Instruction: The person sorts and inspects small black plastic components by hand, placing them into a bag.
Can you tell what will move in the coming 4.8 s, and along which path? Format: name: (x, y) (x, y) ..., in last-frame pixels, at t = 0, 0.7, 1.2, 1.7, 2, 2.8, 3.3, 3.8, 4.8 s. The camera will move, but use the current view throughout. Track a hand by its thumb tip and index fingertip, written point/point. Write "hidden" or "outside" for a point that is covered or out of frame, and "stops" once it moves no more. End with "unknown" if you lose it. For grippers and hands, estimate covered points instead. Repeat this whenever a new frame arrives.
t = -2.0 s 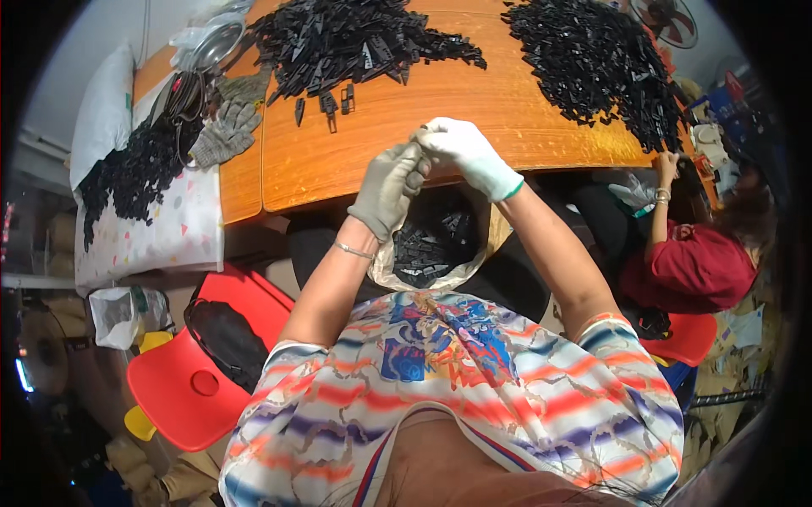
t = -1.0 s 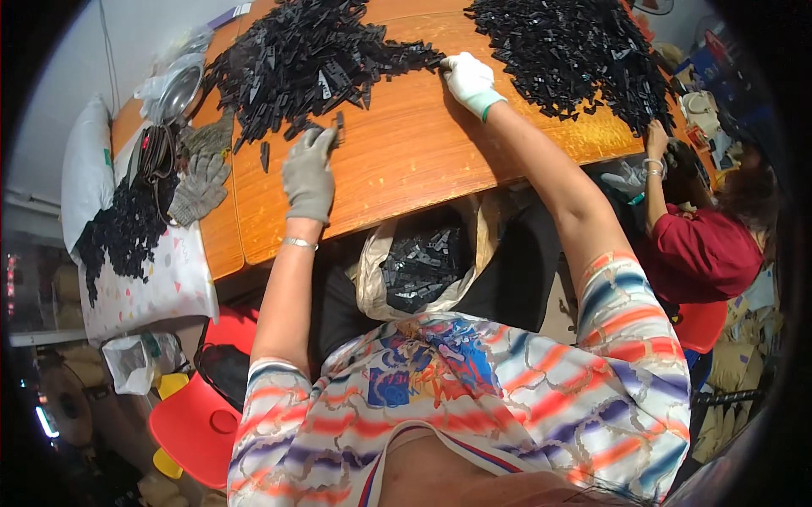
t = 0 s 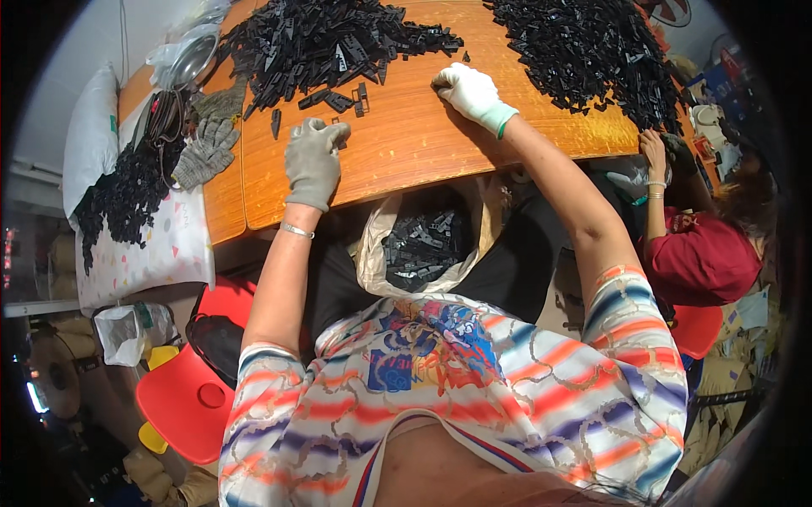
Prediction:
black tapered plastic piece: (336, 124) (349, 110) (360, 119) (381, 103) (381, 104) (377, 102) (380, 107) (384, 110) (391, 118)
left hand: (333, 142)/(342, 137) (346, 118)/(336, 118) (359, 125)/(360, 119) (373, 107)/(387, 107) (377, 110)/(385, 111) (373, 107)/(383, 107) (378, 115)/(385, 115) (374, 115)/(381, 116) (386, 123)/(391, 124)
right hand: (441, 89)/(437, 81) (447, 86)/(440, 85) (430, 91)/(420, 84) (400, 97)/(392, 94) (394, 97)/(391, 85) (393, 97)/(390, 84) (389, 105)/(388, 90) (383, 113)/(388, 106) (401, 110)/(391, 116)

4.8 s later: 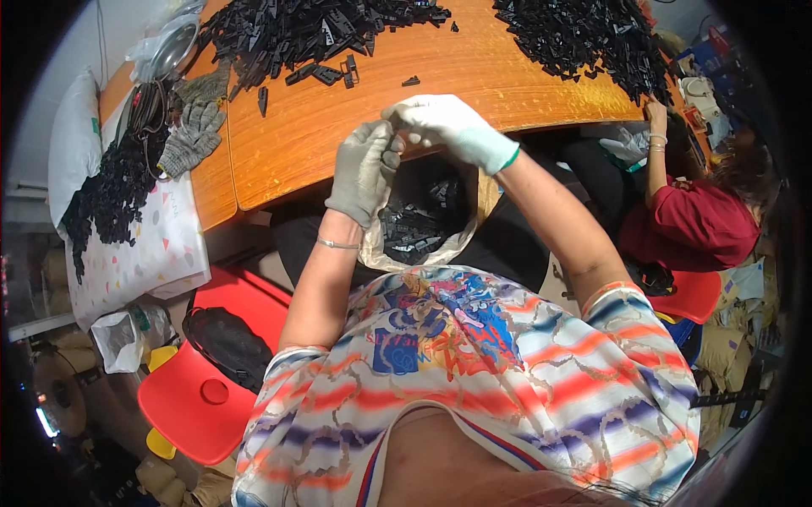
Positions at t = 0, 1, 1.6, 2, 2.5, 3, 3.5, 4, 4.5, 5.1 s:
black tapered plastic piece: (324, 77) (360, 98) (361, 99) (356, 117) (370, 115) (380, 114) (387, 113) (389, 121) (408, 120) (429, 120)
small black plastic insert: (411, 82) (446, 112) (428, 138) (410, 137) (376, 100) (382, 105) (391, 103) hidden hidden hidden
left hand: (386, 123)/(391, 124) (356, 99)/(358, 94) (356, 105)/(344, 102) (346, 108)/(360, 101) (369, 123)/(380, 123) (377, 125)/(388, 122) (385, 126)/(394, 120) (389, 130)/(396, 124) (390, 131)/(400, 146) (414, 125)/(420, 131)
right hand: (401, 110)/(391, 116) (449, 117)/(453, 116) (434, 132)/(437, 146) (418, 130)/(417, 140) (388, 98)/(385, 98) (392, 104)/(387, 100) (401, 107)/(398, 103) (403, 112)/(399, 106) (406, 145)/(412, 135) (446, 135)/(439, 114)

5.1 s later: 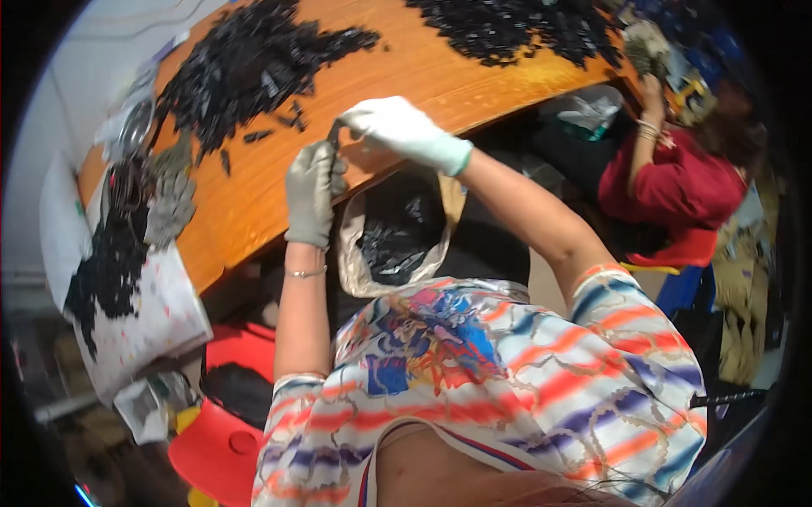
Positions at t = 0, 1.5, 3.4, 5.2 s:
black tapered plastic piece: (284, 120) (279, 129) (320, 150) (329, 138)
small black plastic insert: (386, 47) (377, 51) (328, 142) hidden
left hand: (324, 144)/(332, 146) (268, 132)/(272, 120) (320, 159)/(331, 150) (324, 141)/(336, 150)
right hand: (355, 140)/(341, 125) (378, 60)/(381, 65) (333, 128)/(332, 133) (337, 135)/(340, 130)

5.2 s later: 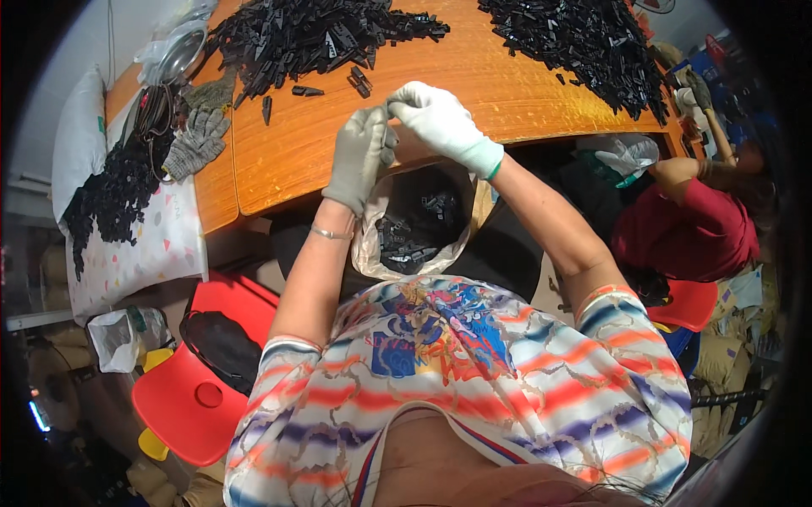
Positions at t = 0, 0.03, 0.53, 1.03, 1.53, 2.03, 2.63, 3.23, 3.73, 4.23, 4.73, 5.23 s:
black tapered plastic piece: (387, 110) (388, 110) (387, 140) hidden hidden hidden hidden hidden hidden hidden hidden hidden
black slotted plastic piece: (360, 82) (360, 82) (360, 82) (360, 82) (355, 74) (367, 105) (360, 95) (368, 107) (370, 111) (380, 112) (389, 112) (407, 169)
left hand: (382, 112)/(390, 124) (381, 113)/(390, 124) (389, 144)/(401, 154) (379, 163)/(379, 143) (366, 96)/(358, 92) (355, 112)/(349, 97) (354, 106)/(363, 102) (358, 114)/(369, 113) (369, 119)/(376, 117) (373, 114)/(382, 127) (381, 117)/(388, 123) (398, 167)/(412, 175)
right hand: (395, 110)/(397, 106) (396, 104)/(397, 104) (395, 128)/(392, 135) (402, 52)/(400, 52) (398, 59)/(392, 57) (409, 65)/(409, 61) (405, 83)/(406, 81) (378, 97)/(376, 89) (377, 111)/(379, 100) (383, 121)/(390, 116) (410, 103)/(402, 102) (404, 150)/(413, 161)

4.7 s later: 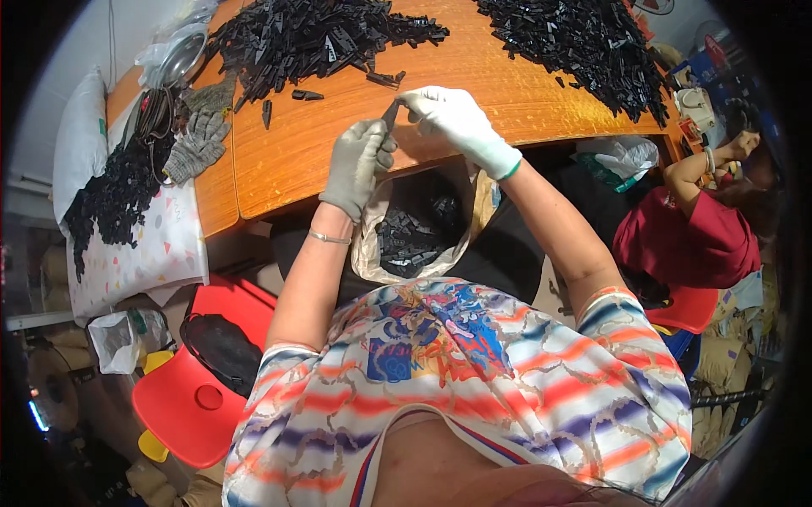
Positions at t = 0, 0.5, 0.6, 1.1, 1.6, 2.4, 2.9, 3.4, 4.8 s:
black slotted plastic piece: (391, 115) (406, 174) hidden hidden hidden hidden hidden hidden hidden
black slotted plastic piece: (382, 80) (382, 80) (382, 80) (391, 79) (385, 95) (385, 101) (384, 99) hidden (394, 101)
left hand: (382, 120)/(390, 126) (400, 170)/(413, 178) (404, 186)/(407, 180) (379, 82)/(380, 66) (377, 101)/(367, 94) (379, 105)/(391, 103) (381, 105)/(388, 100) (385, 110)/(389, 115) (385, 102)/(392, 114)
right hand: (412, 106)/(404, 105) (406, 153)/(414, 164) (408, 143)/(418, 147) (405, 77)/(400, 75) (419, 89)/(415, 86) (401, 92)/(399, 83) (395, 98)/(394, 86) (390, 116)/(395, 111) (400, 100)/(399, 95)

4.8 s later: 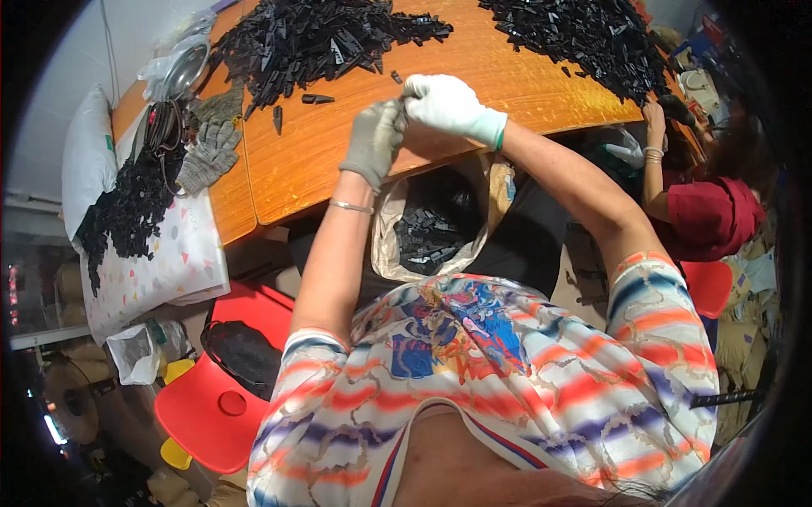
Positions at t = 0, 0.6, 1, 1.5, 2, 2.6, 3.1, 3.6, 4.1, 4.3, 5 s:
black tapered plastic piece: (317, 99) (317, 99) (317, 99) (325, 103) (363, 115) (370, 113) (386, 108) (402, 104) (412, 159) hidden hidden
black slotted plastic piece: (403, 101) (414, 130) hidden hidden hidden hidden hidden hidden hidden hidden hidden
small black plastic insert: (396, 77) (396, 77) (398, 75) (392, 85) (382, 104) (372, 106) hidden hidden hidden hidden hidden
left hand: (394, 102)/(402, 114) (406, 129)/(418, 137) (402, 173)/(398, 155) (316, 104)/(318, 95) (356, 116)/(373, 111) (367, 118)/(375, 116) (374, 120)/(384, 125) (389, 108)/(400, 114) (403, 154)/(417, 160) (415, 190)/(416, 181) (348, 78)/(345, 70)
right hand: (409, 99)/(407, 94) (416, 120)/(418, 129) (397, 79)/(407, 82) (397, 85)/(395, 87) (388, 98)/(385, 98) (379, 104)/(381, 100) (382, 122)/(389, 116) (407, 89)/(408, 90) (409, 136)/(414, 147) (422, 147)/(427, 148) (428, 42)/(418, 39)

